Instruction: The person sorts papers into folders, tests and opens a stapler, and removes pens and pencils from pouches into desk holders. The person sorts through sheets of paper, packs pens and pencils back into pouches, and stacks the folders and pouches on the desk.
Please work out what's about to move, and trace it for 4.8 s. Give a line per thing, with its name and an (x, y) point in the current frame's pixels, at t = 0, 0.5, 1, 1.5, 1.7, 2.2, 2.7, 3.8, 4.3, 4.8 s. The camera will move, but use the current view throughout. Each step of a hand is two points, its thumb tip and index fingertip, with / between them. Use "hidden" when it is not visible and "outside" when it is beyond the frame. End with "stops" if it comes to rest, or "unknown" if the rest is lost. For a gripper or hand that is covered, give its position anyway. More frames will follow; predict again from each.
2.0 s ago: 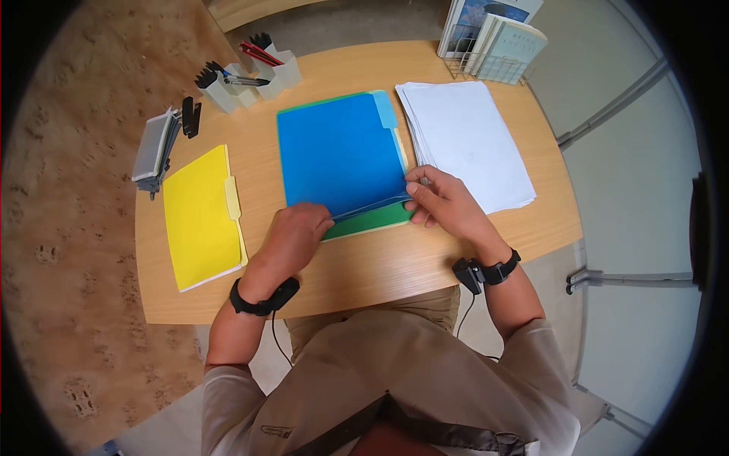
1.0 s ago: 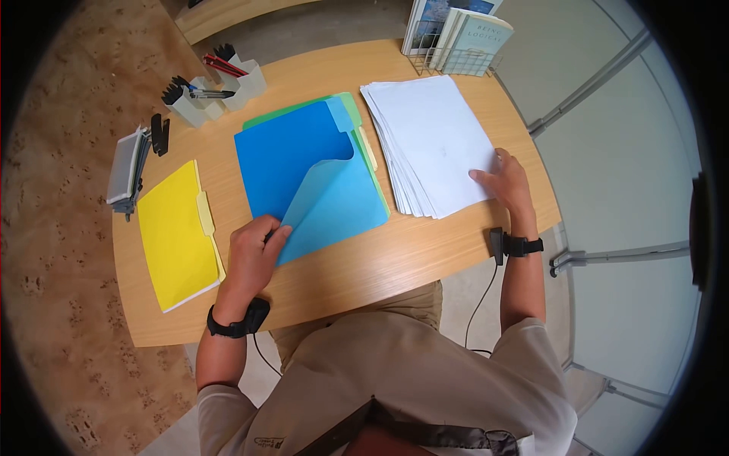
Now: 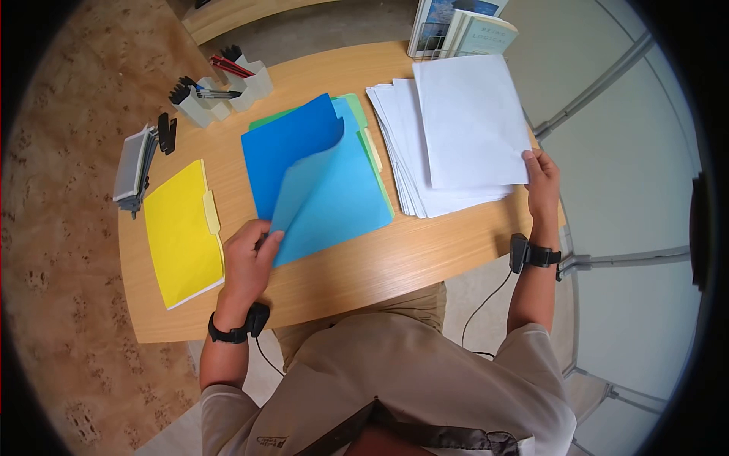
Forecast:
blue folder: (317, 182) (276, 191) (239, 199) (242, 199) (293, 177) (309, 178) (257, 162) (180, 238) stops
green folder: (357, 109) (357, 109) (357, 109) (357, 109) (357, 109) (357, 109) (357, 109) (304, 172) (308, 172) (313, 175)
white paper sheet: (470, 122) (360, 156) (310, 181) (309, 181) (347, 174) (344, 236) (257, 59) hidden hidden hidden
left hand: (279, 232)/(272, 235) (250, 248)/(248, 244) (248, 251)/(246, 249) (256, 252)/(251, 247) (271, 262)/(268, 243) (268, 236)/(260, 218) (220, 225)/(220, 213) (294, 252)/(279, 201) (288, 243)/(275, 205) (273, 225)/(262, 228)
right hand: (526, 152)/(520, 154) (429, 165)/(426, 170) (369, 181)/(368, 182) (365, 185)/(362, 187) (365, 187)/(363, 189) (370, 190)/(369, 190) (358, 191)/(358, 191) (365, 194)/(372, 168) (372, 188)/(367, 173) (446, 150)/(448, 140)

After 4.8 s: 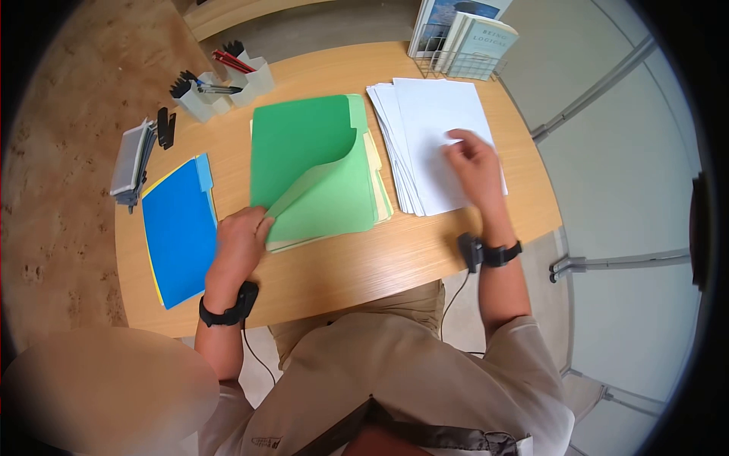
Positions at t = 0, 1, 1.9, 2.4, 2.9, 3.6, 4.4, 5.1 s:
green folder: (313, 171) (309, 168) (244, 181) (309, 168) (316, 169) (176, 226) (179, 232) (179, 232)
green folder: hidden (321, 98) (321, 98) (321, 98) (321, 98) (321, 98) (305, 166) (304, 167)
white paper sheet: (444, 135) (449, 129) (316, 170) (337, 235) (343, 233) hidden hidden hidden
left hand: (271, 221)/(261, 223) (252, 224)/(240, 234) (255, 242)/(249, 236) (259, 237)/(253, 231) (265, 222)/(262, 208) (141, 279)/(147, 275) (291, 242)/(285, 189) (291, 236)/(280, 189)
right hand: (445, 149)/(447, 139) (509, 155)/(501, 154) (369, 176)/(363, 172) (363, 182)/(358, 179) (364, 190)/(363, 182) (353, 191)/(350, 182) (362, 190)/(364, 167) (364, 186)/(358, 170)

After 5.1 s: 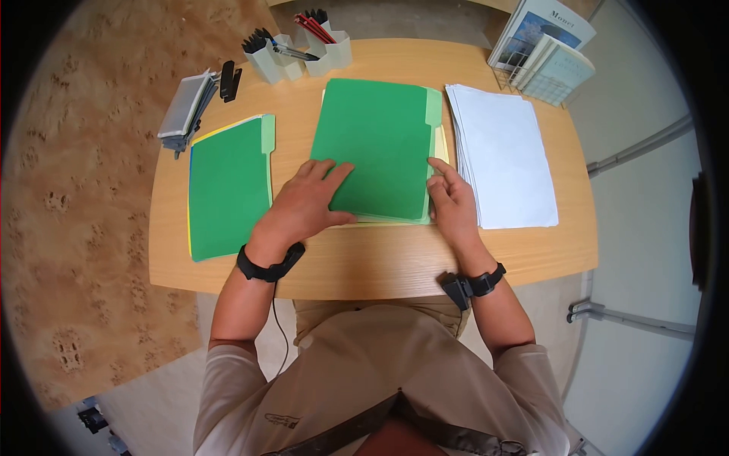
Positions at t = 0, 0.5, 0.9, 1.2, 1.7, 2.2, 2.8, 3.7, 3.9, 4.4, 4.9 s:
green folder: (375, 149) (374, 146) (375, 147) (379, 149) (378, 148) (373, 148) (320, 137) (383, 151) (385, 151) (276, 133) (227, 188)
white paper sheet: (505, 157) (505, 157) (505, 157) (505, 157) (505, 157) (531, 142) (403, 146) (409, 215) (411, 216) hidden hidden
left hand: (347, 216)/(346, 166) (350, 215)/(345, 163) (340, 187)/(337, 175) (329, 178)/(324, 178) (326, 176)/(320, 177) (314, 171)/(307, 178) (309, 185)/(306, 159) (318, 178)/(317, 170) (326, 177)/(323, 162) (210, 181)/(212, 170) (215, 214)/(206, 192)
right hand: (430, 183)/(426, 165) (424, 184)/(427, 157) (417, 198)/(432, 172) (525, 178)/(545, 164) (546, 186)/(555, 186) (574, 180)/(568, 178) (460, 164)/(452, 165) (431, 172)/(426, 166) (430, 171)/(426, 164) (421, 174)/(420, 167) (413, 182)/(418, 168)

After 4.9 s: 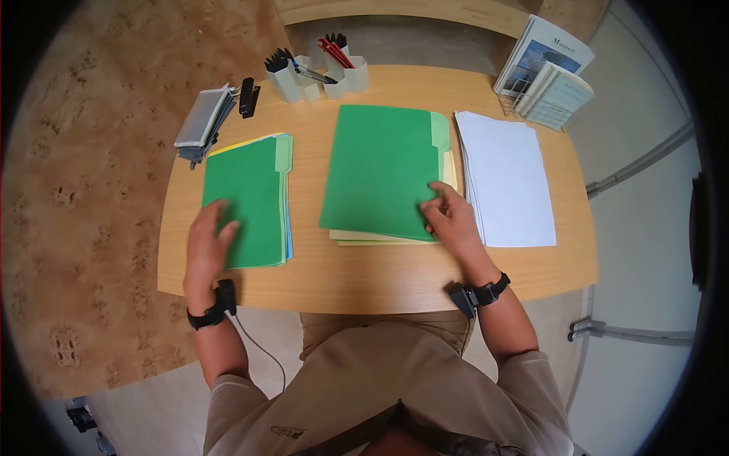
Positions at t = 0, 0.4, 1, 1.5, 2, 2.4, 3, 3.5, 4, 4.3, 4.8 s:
green folder: (384, 172) (384, 172) (398, 168) (395, 163) (394, 172) (386, 163) (388, 159) (401, 171) (327, 164) (320, 166) (388, 169)
white paper sheet: (508, 180) (508, 180) (508, 180) (521, 183) (534, 154) (521, 162) (520, 166) (496, 162) (395, 168) (385, 167) (403, 233)
left hand: (233, 226)/(225, 204) (361, 234)/(368, 188) (356, 226)/(354, 208) (358, 219)/(345, 218) (375, 239)/(372, 214) (372, 230)/(372, 216) (417, 218)/(412, 187) (340, 187)/(335, 193) (287, 206)/(294, 204) (282, 210)/(289, 211) (339, 211)/(325, 188)
right hand: (423, 204)/(428, 191) (503, 182)/(506, 173) (542, 212)/(552, 205) (562, 204)/(564, 205) (568, 190)/(562, 187) (559, 194)/(553, 193) (555, 198)/(550, 197) (534, 189)/(530, 189) (440, 179)/(439, 186) (431, 181)/(432, 187) (426, 187)/(426, 182)

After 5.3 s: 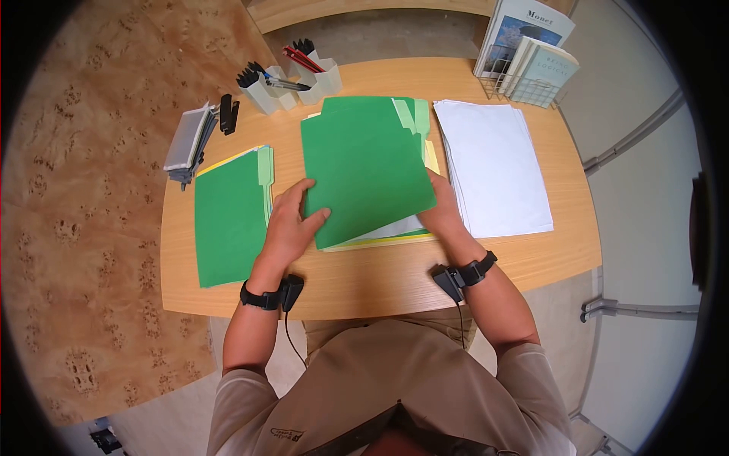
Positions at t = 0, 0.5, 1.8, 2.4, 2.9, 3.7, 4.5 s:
green folder: (364, 171) (342, 155) (226, 221) stops
green folder: (370, 104) (370, 104) (362, 149) (363, 169) (369, 174) (374, 175) (308, 170)
white paper sheet: (390, 230) (328, 67) hidden hidden hidden hidden hidden
white paper sheet: (498, 169) (498, 169) (498, 169) (498, 169) (498, 169) (524, 158) (392, 179)
left hand: (325, 213)/(309, 182) (289, 199)/(287, 190) (336, 207)/(327, 208) (324, 219)/(312, 219) (327, 226)/(312, 226) (315, 225)/(303, 227) (311, 229)/(308, 220)
right hand: (409, 184)/(404, 174) (407, 181)/(404, 180) (421, 172)/(422, 159) (440, 184)/(439, 181) (521, 185)/(540, 172) (570, 174)/(563, 177) (441, 182)/(441, 183)

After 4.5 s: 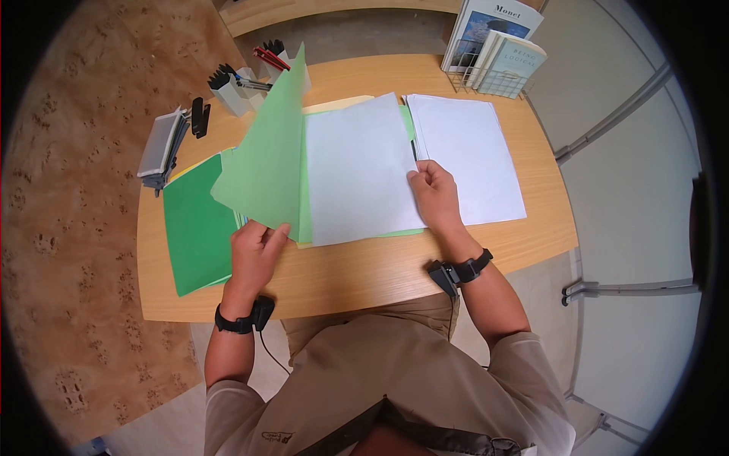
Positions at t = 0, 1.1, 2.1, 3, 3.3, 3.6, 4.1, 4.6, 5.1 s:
green folder: (279, 169) (350, 176) (204, 220) stops
manila folder: (339, 104) (339, 104) (339, 104) (339, 104) (339, 104) (337, 165) (336, 168) (346, 172) (343, 171)
white paper sheet: (361, 171) (396, 236) hidden hidden hidden hidden hidden hidden hidden
left hand: (284, 226)/(281, 218) (307, 212)/(309, 199) (257, 239)/(247, 217) (322, 237)/(315, 199) (317, 235)/(311, 197) (317, 231)/(309, 199) (297, 217)/(293, 216) (288, 217)/(291, 204) (288, 219)/(290, 204)
right hand: (411, 174)/(411, 175) (390, 184)/(389, 176) (419, 184)/(419, 181) (397, 192)/(398, 178) (392, 187)/(398, 162) (389, 178)/(392, 169) (428, 157)/(428, 157) (498, 176)/(519, 159) (525, 167)/(528, 168)

